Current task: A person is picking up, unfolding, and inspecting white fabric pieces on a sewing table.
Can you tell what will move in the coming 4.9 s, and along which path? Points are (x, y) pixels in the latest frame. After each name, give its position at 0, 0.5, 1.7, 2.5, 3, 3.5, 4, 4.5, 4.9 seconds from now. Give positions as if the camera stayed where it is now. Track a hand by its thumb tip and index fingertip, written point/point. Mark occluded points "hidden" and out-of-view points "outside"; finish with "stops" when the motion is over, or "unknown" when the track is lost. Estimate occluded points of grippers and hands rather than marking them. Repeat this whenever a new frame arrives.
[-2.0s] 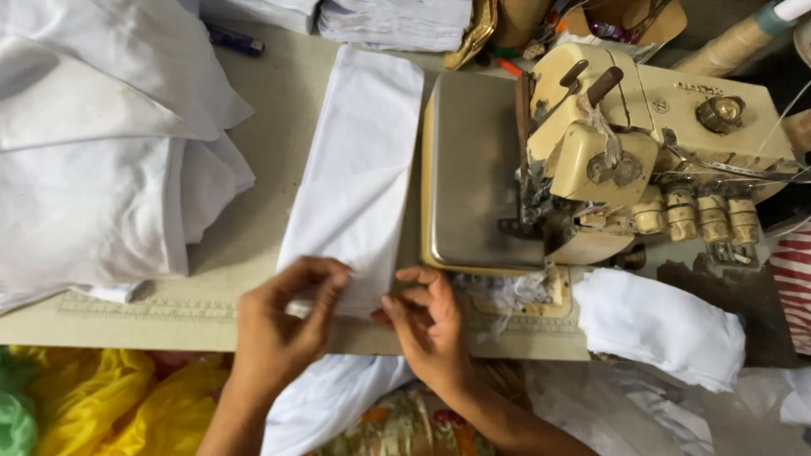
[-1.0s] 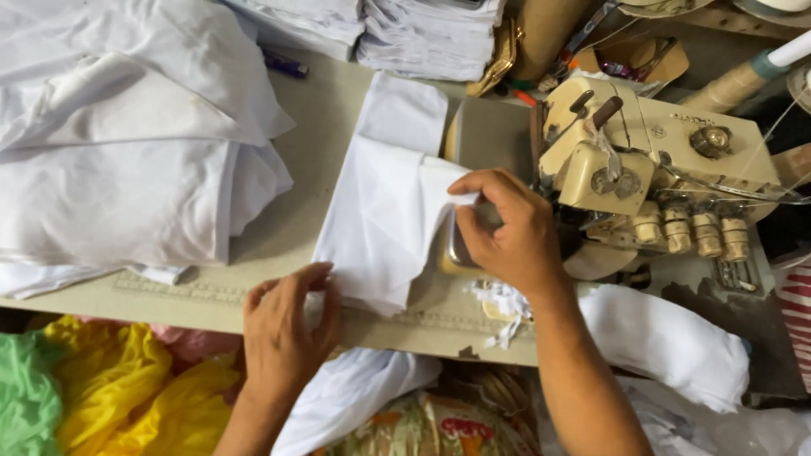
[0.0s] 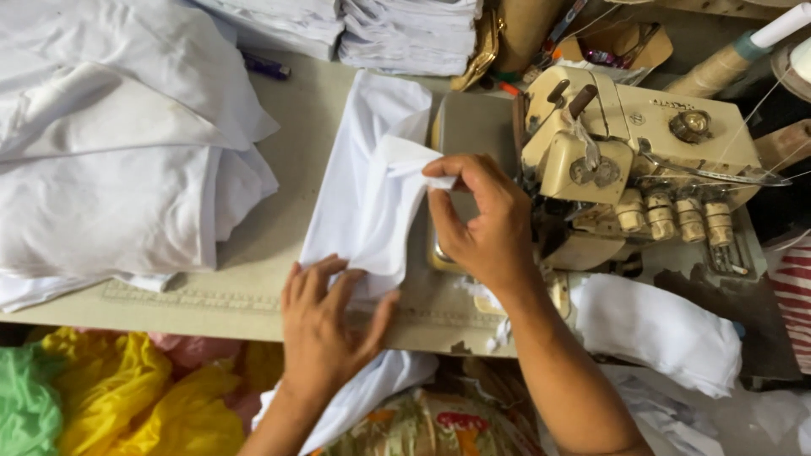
white fabric piece: (387, 196) (440, 244) (416, 351) (401, 321) (307, 137) (417, 372) (410, 329) (420, 278) (414, 275)
left hand: (392, 298)/(365, 278) (336, 317)/(324, 313) (291, 324)/(258, 258) (252, 258)/(255, 259) (108, 172)/(122, 178) unknown
right hand: (440, 183)/(434, 177) (573, 226)/(576, 204) (600, 307)/(598, 297) (562, 286)/(544, 279) (507, 267)/(506, 275) (629, 322)/(646, 307) (555, 284)/(554, 276) (540, 231)/(540, 235) (481, 332)/(491, 321)

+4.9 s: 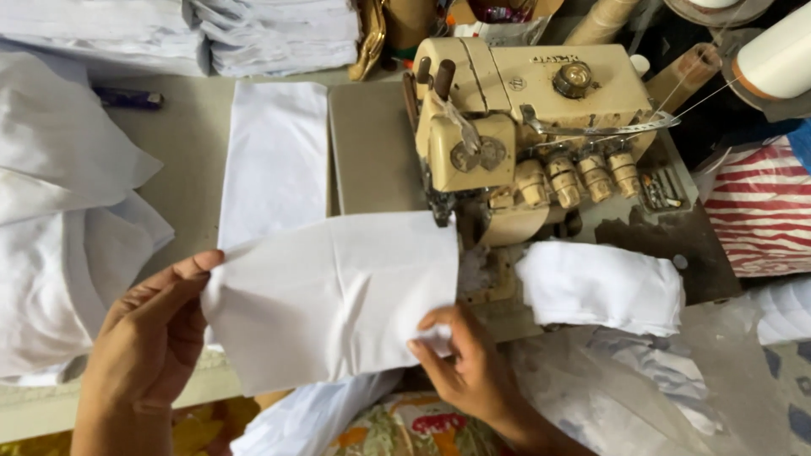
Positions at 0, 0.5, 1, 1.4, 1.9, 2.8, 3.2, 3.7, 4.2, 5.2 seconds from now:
white fabric piece: (336, 298) (338, 267) (303, 219) (296, 356) (455, 334) (354, 337) (344, 298) (343, 292) (335, 252) (452, 336)
left hand: (195, 271)/(214, 258) (182, 196)/(195, 184) (130, 206)/(122, 182) outside/(90, 445) (425, 359)/(439, 293) (210, 326)/(216, 300) (207, 286)/(215, 261) (195, 267)/(200, 237) (171, 169)/(176, 146) (433, 396)/(415, 300)
right hand: (420, 341)/(428, 327) (426, 342)/(423, 340) (389, 234)/(389, 185) (479, 273)/(475, 275) (425, 331)/(454, 275) (469, 240)/(469, 232) (458, 224)/(460, 219) (429, 370)/(424, 365) (423, 310)/(415, 296) (444, 310)/(442, 289)

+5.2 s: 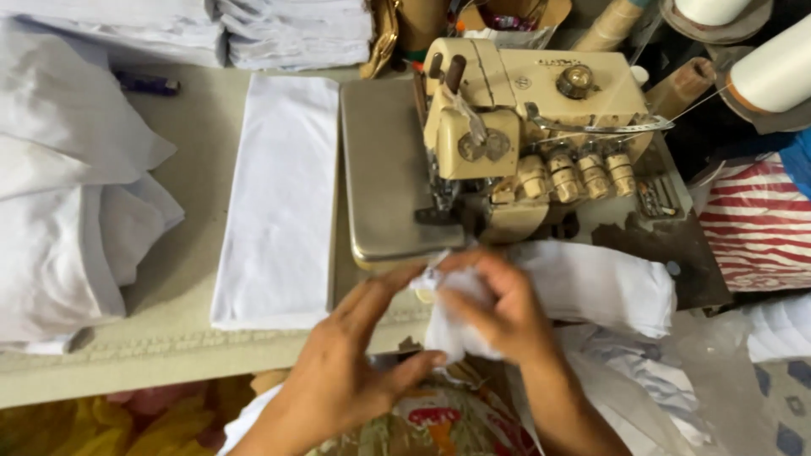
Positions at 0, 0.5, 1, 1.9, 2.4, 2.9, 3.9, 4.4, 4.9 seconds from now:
white fabric piece: (456, 317) (431, 304) (383, 322) (403, 247) (404, 222) (398, 282) (398, 250) (380, 260) (382, 231)
left hand: (437, 370)/(425, 278) (339, 341)/(335, 336) (380, 344)/(365, 281) (413, 159)/(423, 137) (418, 286)/(412, 258) (336, 297)/(325, 254) (325, 326)/(322, 289) (261, 333)/(261, 281) (305, 337)/(291, 283)
right hand: (449, 294)/(448, 275) (504, 253)/(522, 236) (397, 352)/(409, 305) (475, 266)/(456, 272) (407, 299)/(415, 258) (428, 398)/(422, 370) (418, 305)/(420, 280) (419, 298)/(428, 295) (411, 288)/(432, 273)

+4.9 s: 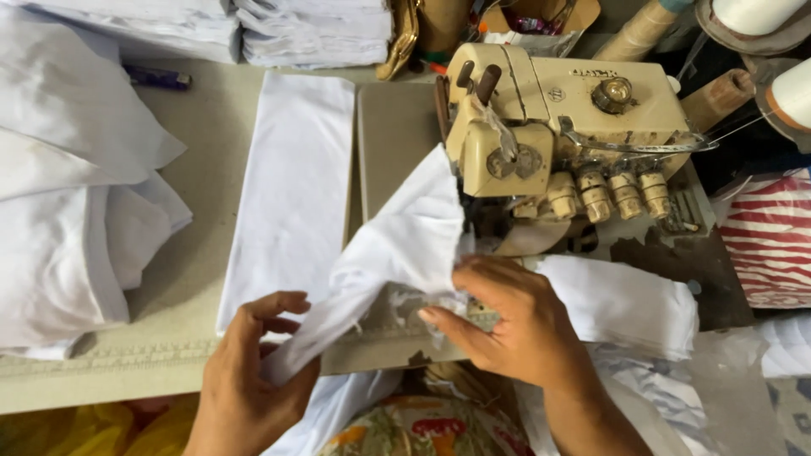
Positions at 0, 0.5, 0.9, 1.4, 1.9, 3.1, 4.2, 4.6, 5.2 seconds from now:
white fabric piece: (393, 247) (372, 311) (408, 377) (309, 427) stops
white fabric piece: (291, 196) (291, 196) (291, 196) (291, 196) (285, 199) (286, 198) (276, 204) stops
left hand: (310, 358)/(298, 302) outside/(349, 438) outside/(339, 427) (286, 343)/(313, 308) (304, 332)/(304, 288) (304, 327)/(298, 319) (288, 337)/(304, 317) (295, 332)/(302, 321) (303, 330)/(302, 323)
right hand: (424, 314)/(447, 298) (393, 318)/(363, 300) (457, 352)/(442, 319) (377, 398)/(378, 379) (331, 323)/(329, 298) (336, 315)/(348, 303) (325, 324)/(321, 313) (324, 327)/(326, 303) (327, 324)/(343, 298)

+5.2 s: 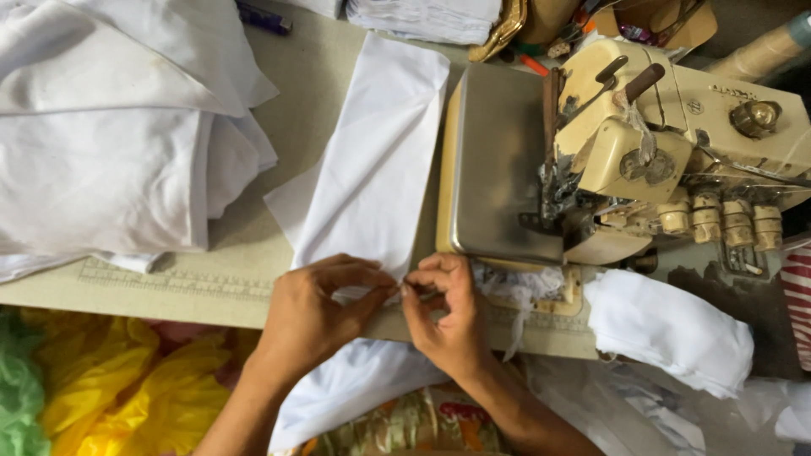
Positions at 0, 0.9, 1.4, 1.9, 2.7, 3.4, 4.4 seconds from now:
white fabric piece: (373, 165) (357, 197) (357, 178) (376, 169) (427, 170) (552, 366) (509, 356)
left hand: (390, 290)/(389, 283) (302, 284)/(262, 260) (272, 264)/(257, 244) (321, 204)/(323, 200) (374, 266)/(367, 269) (359, 319)/(401, 311) (377, 329)/(363, 297)
right hand: (406, 289)/(426, 267) (406, 238)/(387, 228) (434, 195)/(422, 187) (450, 187)/(443, 180) (523, 158)/(514, 137) (695, 289)/(702, 273) (669, 319)/(667, 303)

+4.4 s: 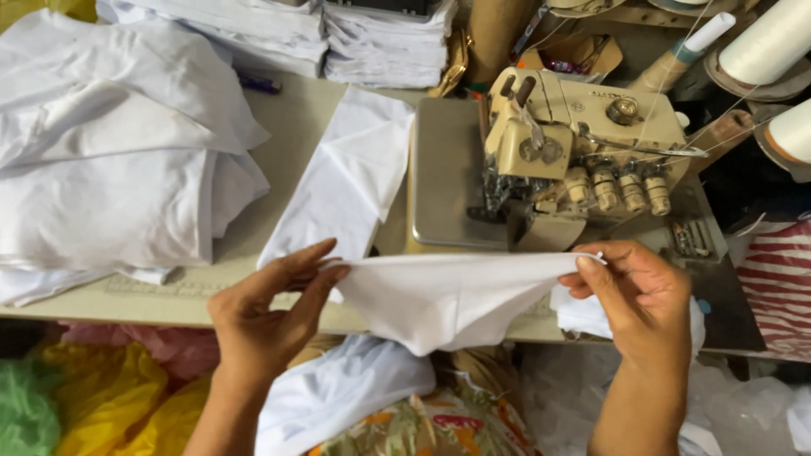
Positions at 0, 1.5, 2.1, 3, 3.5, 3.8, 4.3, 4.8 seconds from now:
white fabric piece: (450, 294) (402, 295) (405, 248) (410, 211) (385, 178) (440, 291) (509, 260) (517, 335)
left hand: (342, 272)/(327, 243) (287, 248)/(296, 249) (302, 210)/(313, 202) (310, 124)/(316, 112) (237, 187)/(229, 156) (361, 282)/(378, 267) (489, 270)/(494, 235) (293, 314)/(298, 306)
right hand: (583, 262)/(580, 251) (528, 250)/(522, 245) (514, 221)/(517, 215) (474, 272)/(469, 266) (470, 205)/(448, 173) (551, 250)/(551, 246) (517, 260)/(517, 252) (616, 294)/(616, 284)

